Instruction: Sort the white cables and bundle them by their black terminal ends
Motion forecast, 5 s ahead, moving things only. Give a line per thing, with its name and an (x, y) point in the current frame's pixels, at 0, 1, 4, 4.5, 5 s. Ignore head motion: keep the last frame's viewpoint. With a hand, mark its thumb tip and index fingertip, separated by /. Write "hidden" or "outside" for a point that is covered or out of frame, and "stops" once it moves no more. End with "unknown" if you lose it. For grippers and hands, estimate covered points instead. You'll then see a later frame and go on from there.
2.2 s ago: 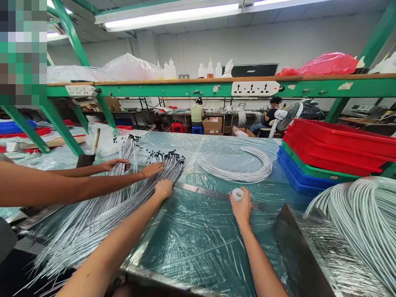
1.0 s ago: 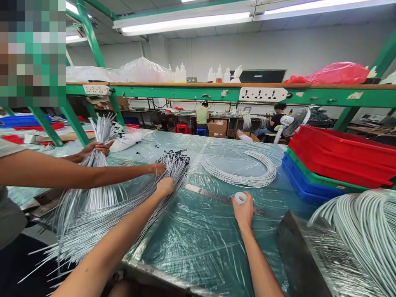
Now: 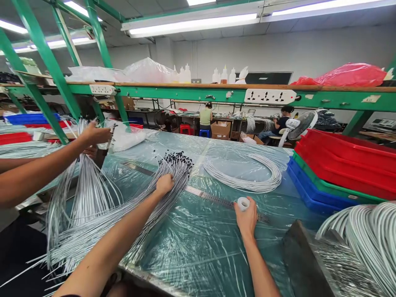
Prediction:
left hand: (172, 182)/(173, 179) (181, 190)/(177, 177) (170, 188)/(170, 187) (177, 212)/(186, 201) unknown
right hand: (237, 201)/(246, 197) (237, 201)/(246, 196) (194, 179)/(193, 181) (188, 180)/(190, 181) (191, 179)/(190, 180)

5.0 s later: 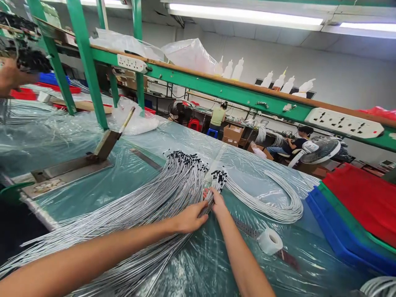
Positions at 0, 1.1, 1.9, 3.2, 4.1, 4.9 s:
bundle of white cables with black ends: (207, 202) (204, 207) (206, 209) (213, 213) (213, 218) (223, 222)
right hand: (208, 186)/(207, 187) (204, 187)/(208, 191) (207, 187)/(210, 190) (218, 185)/(218, 190) (220, 193)/(220, 197) (262, 187)/(261, 198)

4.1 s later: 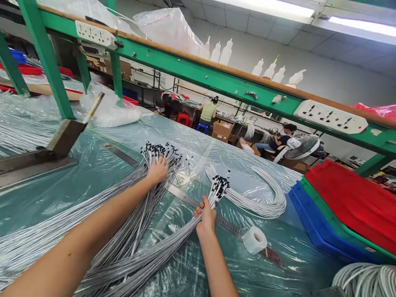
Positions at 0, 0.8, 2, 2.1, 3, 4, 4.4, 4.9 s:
bundle of white cables with black ends: (196, 221) (203, 229) (234, 253) (245, 261) (247, 275) (241, 266) (245, 268) (245, 260)
left hand: (165, 169)/(169, 165) (170, 287)/(164, 282) unknown
right hand: (204, 192)/(204, 197) (247, 186)/(246, 198) (260, 186)/(263, 200) (257, 184)/(261, 200) (254, 202)/(244, 211) (248, 206)/(246, 217) (254, 214)/(248, 219) (254, 212)/(249, 219)

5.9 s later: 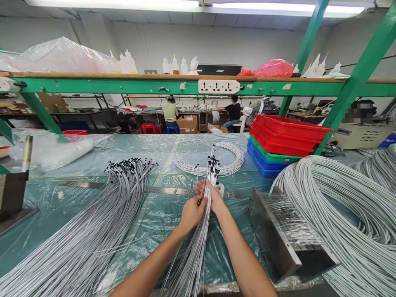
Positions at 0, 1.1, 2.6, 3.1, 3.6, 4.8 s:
small bunch of loose white cables: hidden hidden hidden (195, 195) (193, 191) (190, 208)
left hand: (204, 197)/(205, 206) (200, 218)/(198, 229) (212, 180)/(207, 187) (196, 170)/(196, 175) (193, 166)/(190, 165) (208, 181)/(204, 186)

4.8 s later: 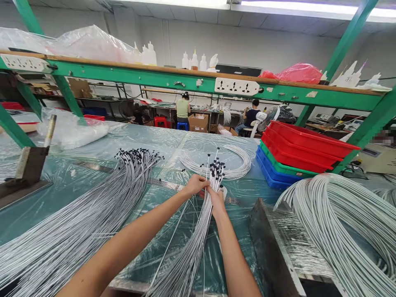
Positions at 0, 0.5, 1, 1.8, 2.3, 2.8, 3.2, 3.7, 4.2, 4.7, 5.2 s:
small bunch of loose white cables: (189, 206) (190, 208) (191, 208) (188, 205) (187, 210) (188, 206) (188, 208) (189, 204) (193, 204) (196, 202) (194, 205)
left hand: (211, 181)/(206, 187) (200, 179)/(200, 182) (196, 173)/(199, 176) (185, 176)/(183, 173) (176, 192)/(179, 185) (172, 195)/(174, 193) (183, 192)/(182, 191) (188, 189)/(188, 186) (196, 186)/(194, 184) (200, 187)/(196, 181) (198, 176)/(195, 175)

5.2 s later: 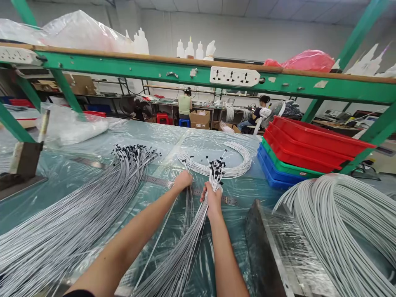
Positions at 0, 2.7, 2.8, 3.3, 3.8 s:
bundle of white cables with black ends: (202, 213) (343, 214) (255, 244) outside (198, 291)
small bunch of loose white cables: (189, 205) (175, 211) (168, 214) stops
left hand: (194, 174)/(191, 173) (180, 163)/(181, 163) (186, 171)/(190, 174) (188, 231)/(182, 261) (176, 224)/(180, 244)
right hand: (206, 179)/(207, 185) (299, 167)/(297, 178) (230, 205)/(235, 214) (179, 257)/(190, 255) (179, 257)/(190, 255)

